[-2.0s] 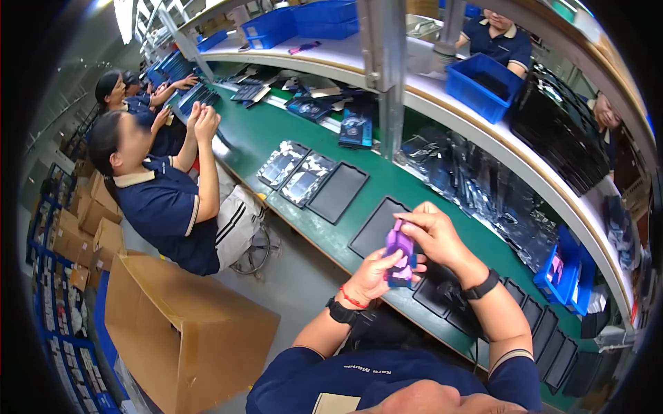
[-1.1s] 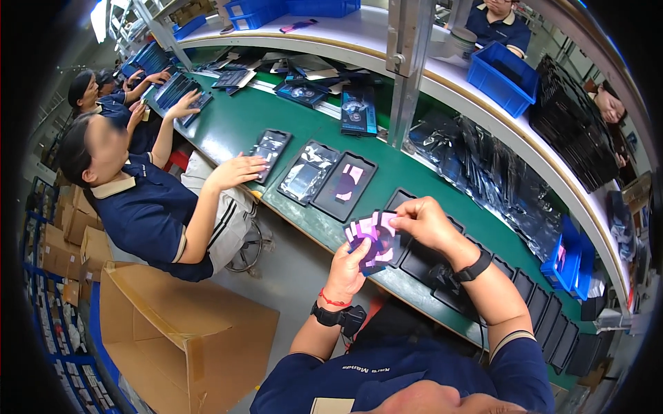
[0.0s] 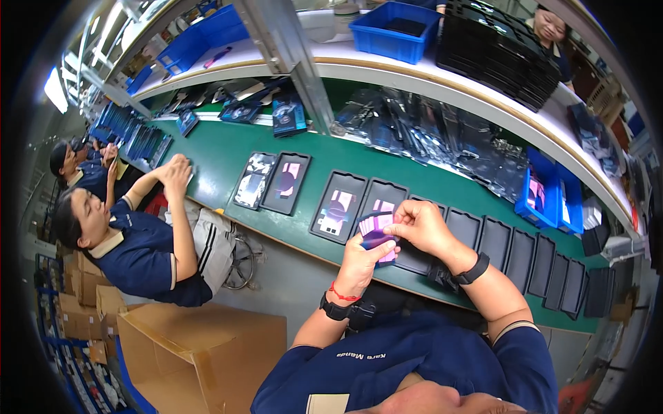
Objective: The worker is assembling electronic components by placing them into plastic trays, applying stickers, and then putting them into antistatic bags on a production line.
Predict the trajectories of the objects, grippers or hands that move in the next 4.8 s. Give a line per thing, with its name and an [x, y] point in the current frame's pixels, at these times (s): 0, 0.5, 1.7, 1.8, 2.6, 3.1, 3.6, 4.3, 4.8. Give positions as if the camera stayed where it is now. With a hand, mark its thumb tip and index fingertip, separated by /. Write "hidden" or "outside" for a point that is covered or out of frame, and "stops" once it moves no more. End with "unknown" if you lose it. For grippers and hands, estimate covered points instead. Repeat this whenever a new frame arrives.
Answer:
stack of pink and black stickers: [378, 236] [383, 236] [481, 252] [490, 254] [521, 258] [530, 266] [519, 260] [534, 267] [537, 192]
black plastic tray: hidden hidden [558, 283] [558, 283] [558, 283] [547, 276] stops
left hand: [388, 241]/[388, 231] [391, 241]/[392, 229] [484, 262]/[485, 248] [490, 259]/[492, 248] [524, 267]/[527, 257] [530, 272]/[534, 268] [520, 263]/[525, 259] [537, 273]/[539, 267] [536, 202]/[535, 187]
right hand: [387, 229]/[399, 223] [425, 233]/[438, 223] [493, 251]/[501, 250] [506, 248]/[510, 250] [541, 260]/[548, 263] [542, 280]/[550, 283] [544, 275]/[558, 278] [561, 277]/[566, 280] [579, 301]/[580, 303]

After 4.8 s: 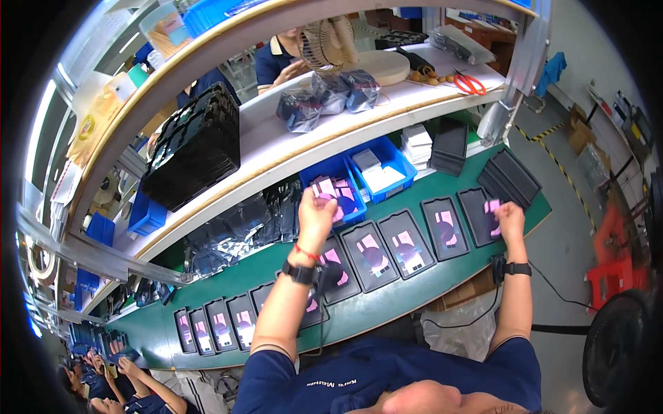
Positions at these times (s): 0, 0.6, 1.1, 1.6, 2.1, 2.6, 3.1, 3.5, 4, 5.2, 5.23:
stack of white cards: hidden hidden hidden [316, 251] [245, 315] [204, 372] [187, 350] [186, 341] [202, 349] [247, 322] [249, 321]
left hand: [337, 205]/[329, 192] [327, 228]/[315, 205] [293, 271]/[292, 265] [314, 259]/[320, 243] [246, 321]/[247, 306] [208, 372]/[201, 365] [190, 352]/[183, 343] [190, 341]/[184, 334] [205, 347]/[204, 337] [246, 324]/[247, 312] [248, 323]/[249, 311]
right hand: [494, 212]/[497, 213] [361, 157]/[364, 138] [367, 150]/[370, 133] [324, 242]/[319, 236] [252, 301]/[247, 294] [202, 324]/[208, 317] [192, 317]/[201, 318] [203, 327]/[213, 321] [222, 318]/[228, 317] [262, 313]/[268, 315] [265, 312]/[270, 314]

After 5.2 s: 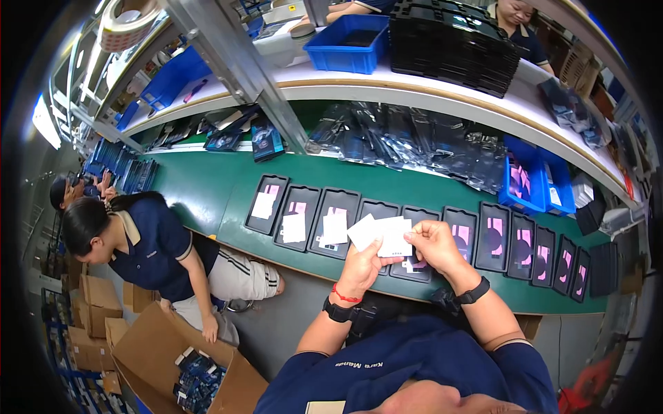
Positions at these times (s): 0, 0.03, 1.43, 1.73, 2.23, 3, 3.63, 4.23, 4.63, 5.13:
stack of white cards: [378, 235] [381, 235] [435, 226] [462, 234] [492, 246] [519, 246] [535, 257] [563, 268] hidden hidden
black plastic tray: [492, 237] [492, 237] [492, 237] [492, 237] [492, 237] [492, 237] [492, 237] [492, 237] [514, 250] [504, 243]
left hand: [380, 237]/[385, 225] [382, 238]/[387, 226] [444, 228]/[451, 229] [472, 243]/[473, 240] [491, 241]/[497, 245] [521, 246]/[522, 246] [537, 257]/[539, 258] [548, 281]/[554, 266] [522, 291]/[536, 264] [442, 190]/[451, 170]
right hand: [404, 235]/[408, 241] [408, 236]/[411, 242] [492, 233]/[495, 239] [490, 235]/[504, 235] [527, 250]/[524, 254] [541, 255]/[546, 264] [564, 249]/[560, 264] [569, 266]/[568, 265] [566, 271]/[574, 267] [549, 269]/[569, 262]

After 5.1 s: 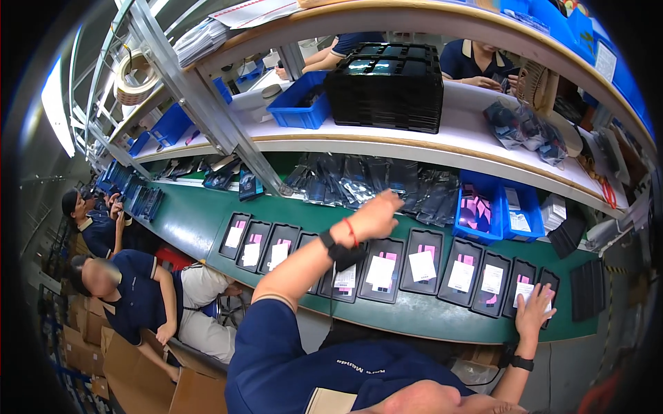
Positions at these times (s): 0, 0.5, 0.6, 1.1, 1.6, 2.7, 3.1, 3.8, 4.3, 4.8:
silver antistatic bag: hidden hidden hidden [388, 174] [256, 229] [249, 235] stops
silver antistatic bag: hidden hidden hidden hidden hidden [354, 176] [343, 170] [275, 238] stops
silver antistatic bag: hidden hidden hidden hidden hidden [389, 186] [320, 242] [301, 248] stops
silver antistatic bag: hidden hidden hidden hidden hidden hidden hidden [386, 184] [384, 246] [382, 268]
left hand: [395, 226]/[405, 207] [390, 197]/[400, 184] [384, 196]/[393, 189] [230, 235]/[235, 226] [243, 254]/[239, 239] [374, 201]/[383, 173] [362, 181]/[369, 178] [287, 275]/[282, 259] [348, 199]/[353, 178] [334, 210]/[344, 195]
right hand: [522, 297]/[545, 288] [485, 264]/[500, 244] [444, 240]/[450, 219] [407, 190]/[391, 166] [265, 245]/[264, 242] [405, 194]/[403, 186] [323, 271]/[321, 257] [389, 200]/[378, 177] [381, 259]/[383, 256] [381, 205]/[379, 191]

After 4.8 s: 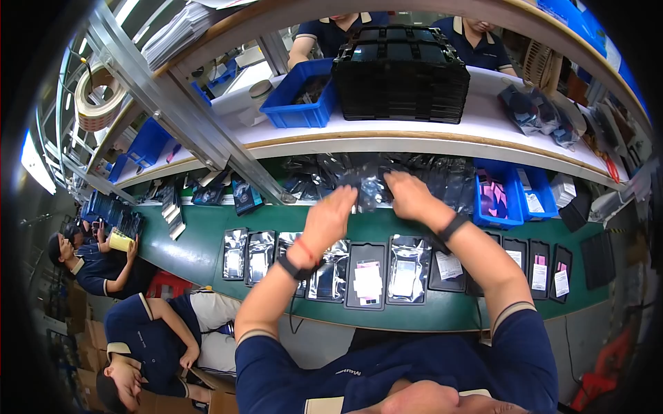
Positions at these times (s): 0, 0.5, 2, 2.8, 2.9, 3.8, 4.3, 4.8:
silver antistatic bag: [363, 188] [366, 276] [266, 268] stops
silver antistatic bag: [409, 181] [392, 181] [337, 250] stops
silver antistatic bag: hidden hidden [358, 198] [382, 245] [398, 249] [448, 260] [376, 251] [376, 251]
silver antistatic bag: hidden hidden [403, 182] [396, 181] [409, 183] [484, 263] [417, 266] [417, 266]
left hand: [347, 215]/[356, 197] [367, 316]/[363, 291] [368, 206]/[371, 198] [368, 253]/[371, 240] [380, 259]/[385, 246] [437, 306]/[446, 283] [348, 252]/[355, 236] [323, 213]/[334, 196]
right hand: [395, 202]/[390, 187] [408, 192]/[405, 186] [402, 205]/[400, 187] [409, 194]/[394, 182] [425, 198]/[410, 185] [464, 305]/[475, 274] [398, 234]/[392, 215] [381, 203]/[372, 191]

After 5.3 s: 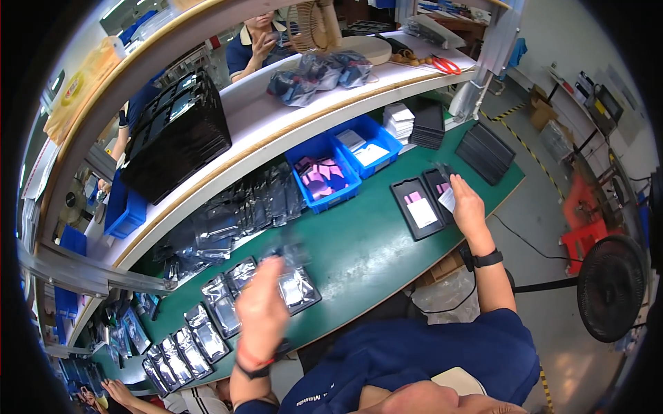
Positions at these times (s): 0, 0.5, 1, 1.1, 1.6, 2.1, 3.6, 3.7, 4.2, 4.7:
silver antistatic bag: [163, 366] [163, 366] [163, 366] [163, 366] [162, 372] [143, 369] hidden hidden hidden hidden
silver antistatic bag: [176, 360] [176, 360] [176, 360] [176, 360] [176, 358] [154, 360] hidden hidden hidden hidden
silver antistatic bag: [285, 252] [415, 195] [376, 220] [356, 242] [311, 275] [246, 315] [230, 322] stops
silver antistatic bag: [445, 181] [445, 188] [409, 205] [394, 216] [329, 245] [269, 285] [251, 299] stops
stack of black plastic trays: [485, 152] [485, 152] [485, 152] [485, 152] hidden hidden [471, 168] [462, 176] [465, 175] [469, 154]
small stack of black plastic trays: hidden hidden hidden hidden hidden hidden hidden hidden [433, 178] [400, 197]
left hand: [272, 288]/[277, 266] [421, 235]/[415, 211] [396, 263]/[394, 232] [369, 273]/[360, 244] [180, 359]/[172, 378] [156, 361]/[151, 372] [419, 244]/[415, 235] [432, 214]/[422, 211] [447, 197]/[442, 197] [410, 232]/[399, 220]
right hand: [456, 197]/[449, 179] [441, 219]/[442, 200] [409, 247]/[401, 218] [402, 252]/[390, 227] [365, 276]/[340, 262] [308, 316]/[282, 301] [465, 182]/[477, 176] [462, 189]/[472, 181] [480, 178]/[479, 173] [414, 194]/[424, 193]

